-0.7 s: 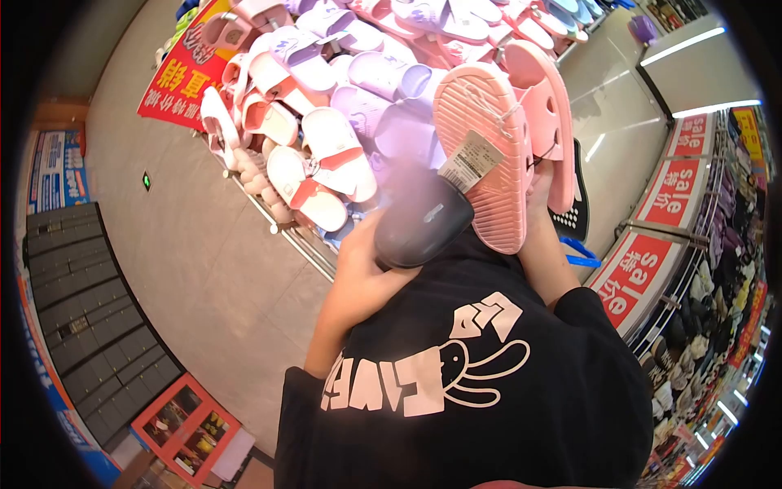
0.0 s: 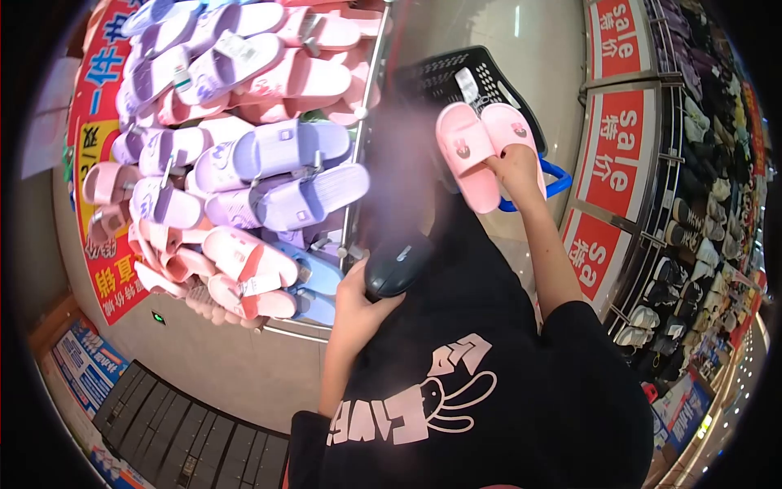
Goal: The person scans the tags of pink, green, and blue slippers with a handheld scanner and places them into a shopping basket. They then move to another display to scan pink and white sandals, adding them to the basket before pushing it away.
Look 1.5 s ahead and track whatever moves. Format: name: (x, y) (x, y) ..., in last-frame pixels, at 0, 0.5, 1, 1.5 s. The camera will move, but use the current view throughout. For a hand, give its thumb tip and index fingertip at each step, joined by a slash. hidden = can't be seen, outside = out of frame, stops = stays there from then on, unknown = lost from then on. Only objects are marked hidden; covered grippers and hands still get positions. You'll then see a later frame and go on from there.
pair of pink slippers: (491, 152) (482, 116) (463, 114) (463, 106)
black handheld scanner: (396, 265) (498, 219) (496, 195) (498, 185)
left hand: (399, 294)/(391, 262) (502, 240)/(494, 221) (505, 204)/(493, 197) (509, 205)/(497, 187)
right hand: (486, 158)/(500, 163) (471, 125)/(479, 124) (456, 124)/(460, 123) (481, 149)/(488, 152)

